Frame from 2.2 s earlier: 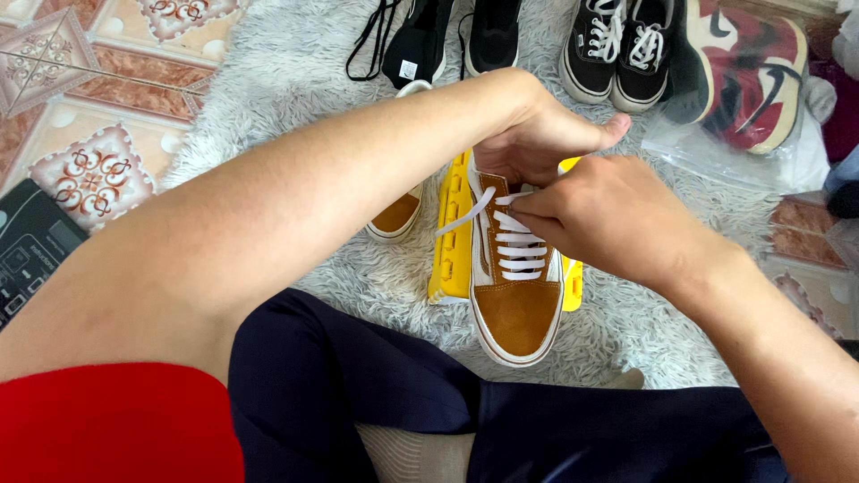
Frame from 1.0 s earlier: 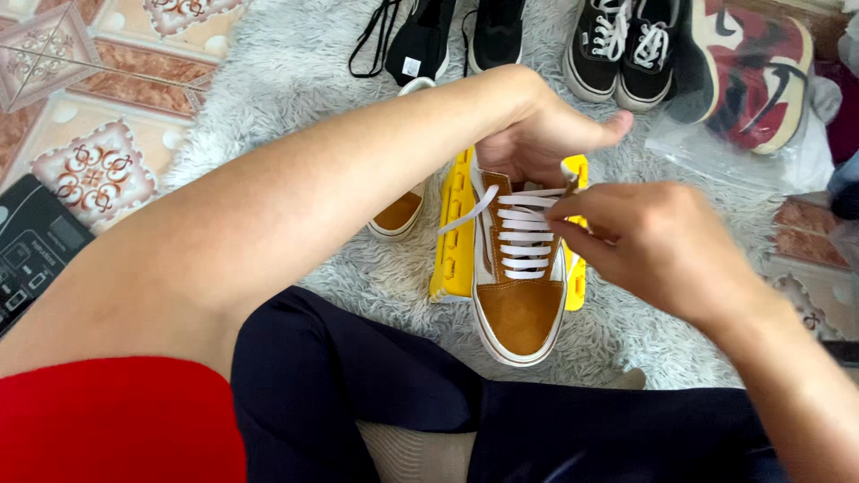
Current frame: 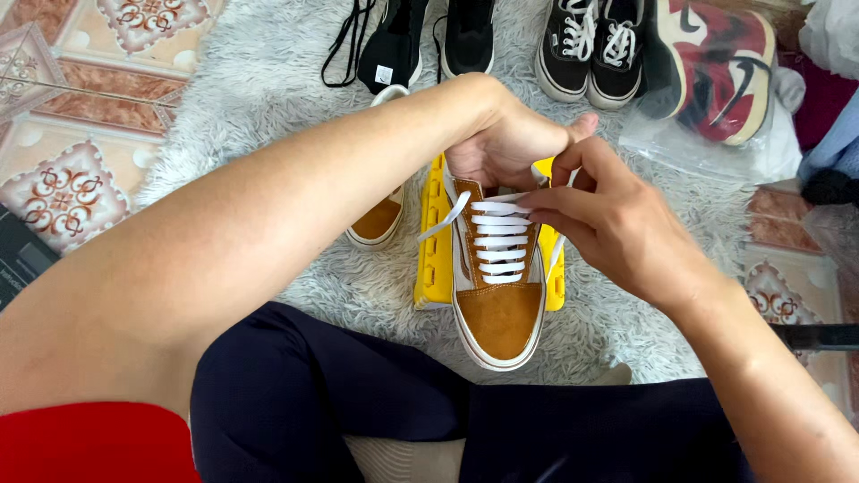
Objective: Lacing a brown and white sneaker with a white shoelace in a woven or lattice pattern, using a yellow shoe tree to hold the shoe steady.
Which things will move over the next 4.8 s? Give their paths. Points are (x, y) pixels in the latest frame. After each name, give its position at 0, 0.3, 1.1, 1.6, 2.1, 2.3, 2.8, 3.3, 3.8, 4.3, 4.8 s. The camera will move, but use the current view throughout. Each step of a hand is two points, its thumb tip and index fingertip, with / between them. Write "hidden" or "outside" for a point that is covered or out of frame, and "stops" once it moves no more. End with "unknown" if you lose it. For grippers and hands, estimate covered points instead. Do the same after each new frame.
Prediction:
left hand: (604, 122)/(534, 235) (602, 120)/(536, 233) (603, 118)/(541, 241) (604, 117)/(544, 230) (605, 120)/(546, 241) (605, 122)/(550, 244) (603, 124)/(551, 243) (604, 120)/(552, 241) (597, 114)/(550, 237) (604, 122)/(537, 246) (601, 123)/(541, 245)
right hand: (538, 215)/(524, 200) (538, 216)/(529, 208) (530, 221)/(532, 216) (578, 192)/(579, 170) (575, 203)/(563, 202) (582, 206)/(570, 205) (620, 212)/(607, 212) (554, 235)/(562, 199) (567, 202)/(555, 196) (575, 220)/(543, 195) (554, 216)/(551, 204)

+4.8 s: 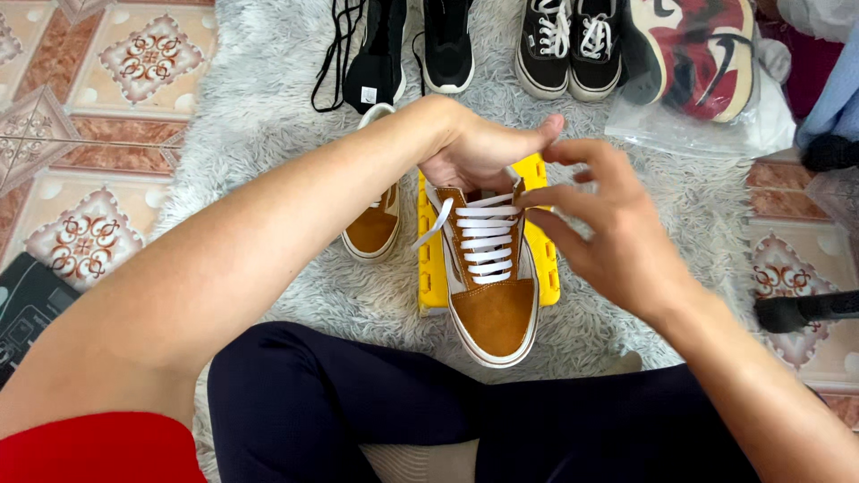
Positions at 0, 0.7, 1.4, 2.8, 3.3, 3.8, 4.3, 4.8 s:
left hand: (561, 120)/(524, 242) (561, 208)/(487, 232) (531, 190)/(488, 208) (476, 254)/(470, 240) (504, 186)/(508, 177) (511, 206)/(521, 188) (498, 187)/(515, 187) (512, 192)/(516, 191)
right hand: (529, 214)/(523, 202) (452, 320)/(548, 228) (494, 280)/(538, 235) (541, 204)/(535, 189) (535, 201)/(532, 180) (525, 202)/(533, 194) (536, 209)/(529, 193) (536, 232)/(539, 220)

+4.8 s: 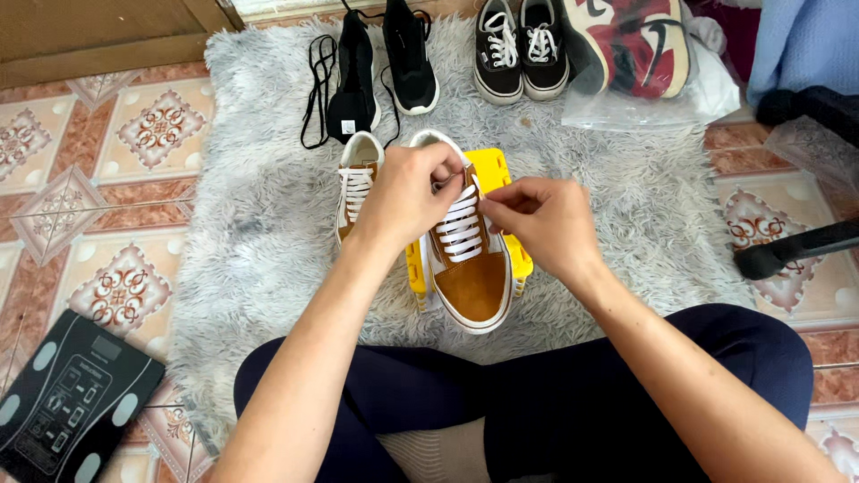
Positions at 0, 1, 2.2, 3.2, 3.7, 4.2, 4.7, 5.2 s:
left hand: (459, 180)/(462, 178) (453, 160)/(465, 174) (461, 168)/(465, 188) (454, 190)/(459, 176) stops
right hand: (487, 211)/(489, 201) (486, 262)/(494, 253) (476, 142)/(455, 158) (484, 182)/(470, 171) (489, 183)/(476, 174) (482, 184)/(477, 175) stops

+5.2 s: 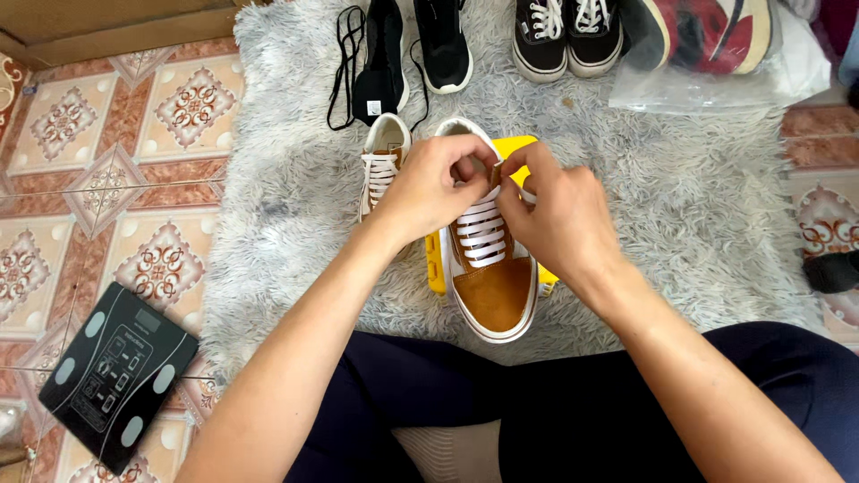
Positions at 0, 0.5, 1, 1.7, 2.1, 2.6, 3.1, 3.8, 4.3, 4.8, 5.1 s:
white shoelace: (482, 224) (481, 223) (484, 222) (485, 219) (486, 219) (486, 218) (487, 204) (497, 202) (488, 221) stops
left hand: (485, 183)/(497, 177) (489, 185)/(496, 173) (493, 179)/(495, 172) (497, 173)/(500, 176) (496, 173)/(502, 169) (495, 166)/(501, 170) (494, 165)/(504, 171) (491, 165)/(503, 169) (459, 254)/(458, 242) (493, 333)/(505, 323) (509, 352)/(521, 348)
right hand: (512, 187)/(507, 177) (519, 189)/(507, 177) (518, 181)/(506, 167) (514, 188)/(502, 170) (526, 192)/(508, 174) (521, 193)/(509, 180) (466, 241)/(460, 239) (474, 248)/(460, 224) (540, 267)/(532, 282) (540, 323)/(535, 315) (541, 343)/(537, 336)

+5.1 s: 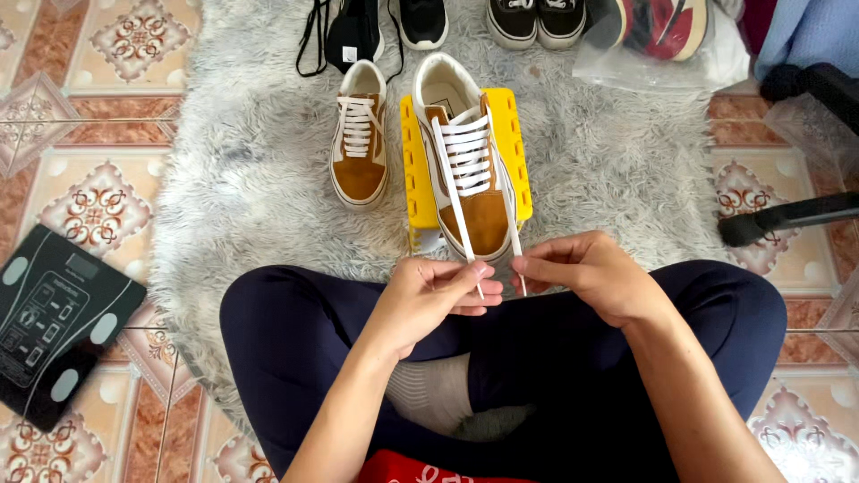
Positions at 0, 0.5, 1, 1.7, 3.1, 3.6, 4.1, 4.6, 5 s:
left hand: (488, 267)/(495, 270) (442, 231)/(417, 213) (449, 125)/(427, 90) (464, 29)/(472, 77) (480, 116)/(475, 110) (480, 112)/(488, 100) (481, 114)/(482, 108) (471, 108)/(488, 104) (485, 108)/(490, 103)
right hand: (513, 267)/(508, 264) (548, 187)/(547, 187) (474, 151)/(508, 107) (493, 83)/(477, 77) (508, 73)/(479, 101) (522, 80)/(496, 83) (504, 109)/(498, 102) (498, 110)/(502, 107) (499, 114)/(501, 105)

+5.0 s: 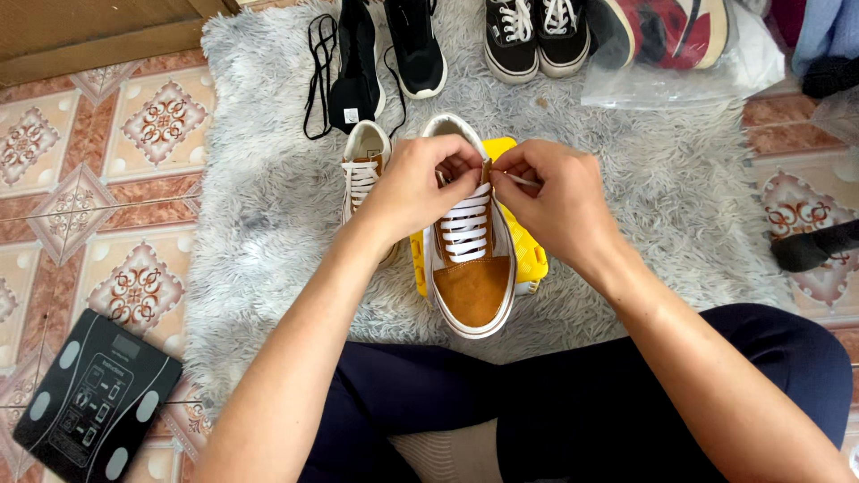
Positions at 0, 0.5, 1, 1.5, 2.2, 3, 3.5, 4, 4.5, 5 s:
white shoelace: (466, 220) (463, 220) (464, 218) (465, 217) (467, 215) (462, 215) (460, 212) (463, 199) (464, 202) (461, 208)
left hand: (480, 176)/(484, 170) (466, 169)/(481, 171) (481, 174)/(484, 175) (478, 169)/(484, 169) (476, 170)/(483, 163) (466, 169)/(478, 160) (465, 170)/(476, 161) (474, 164)/(481, 159) (478, 165)/(478, 159) (459, 158)/(468, 175)
right hand: (496, 178)/(497, 168) (499, 184)/(489, 185) (485, 190)/(491, 183) (492, 176)/(494, 183) (495, 183)/(508, 188) (492, 182)/(472, 167) (496, 189)/(486, 175) (459, 203)/(446, 199) (450, 220)/(435, 221) (472, 223)/(447, 249)

